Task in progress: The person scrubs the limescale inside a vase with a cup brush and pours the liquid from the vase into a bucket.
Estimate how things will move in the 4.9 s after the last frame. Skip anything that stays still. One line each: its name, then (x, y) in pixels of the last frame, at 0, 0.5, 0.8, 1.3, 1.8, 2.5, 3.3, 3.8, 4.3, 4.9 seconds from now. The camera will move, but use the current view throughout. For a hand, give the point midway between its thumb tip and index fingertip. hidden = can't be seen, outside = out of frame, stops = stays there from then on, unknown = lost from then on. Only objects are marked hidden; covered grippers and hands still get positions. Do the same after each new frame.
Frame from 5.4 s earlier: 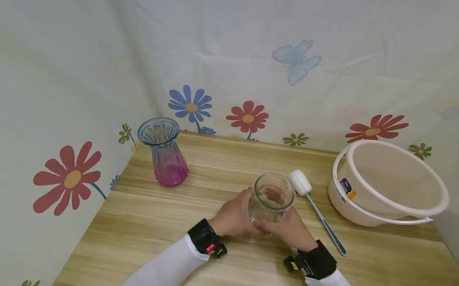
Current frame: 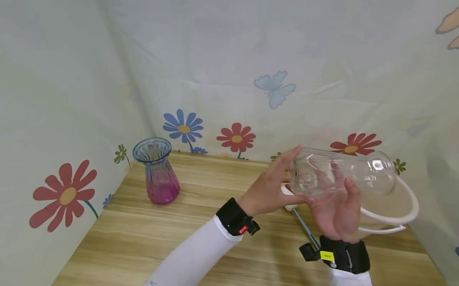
clear glass vase: (341, 172) (306, 175) (282, 180) (249, 186) (221, 173) (201, 160) (197, 155) stops
left hand: (307, 174) (283, 182) (268, 190) (245, 196) (223, 183) (208, 165) (202, 159) (200, 159) (198, 158) (198, 164)
right hand: (337, 165) (303, 173) (281, 178) (249, 185) (222, 176) (224, 161) (220, 165) (218, 164) (214, 163) (219, 166)

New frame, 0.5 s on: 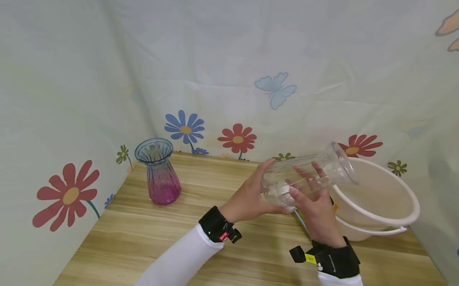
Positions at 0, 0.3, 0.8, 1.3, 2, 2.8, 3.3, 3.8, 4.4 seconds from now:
clear glass vase: (307, 176) (283, 181) (250, 187) (222, 174) (203, 160) (199, 155) stops
left hand: (284, 183) (268, 191) (246, 197) (224, 183) (209, 166) (203, 159) (202, 160) (200, 159) (200, 165)
right hand: (304, 174) (282, 179) (250, 185) (224, 176) (225, 161) (221, 165) (219, 164) (216, 163) (220, 167)

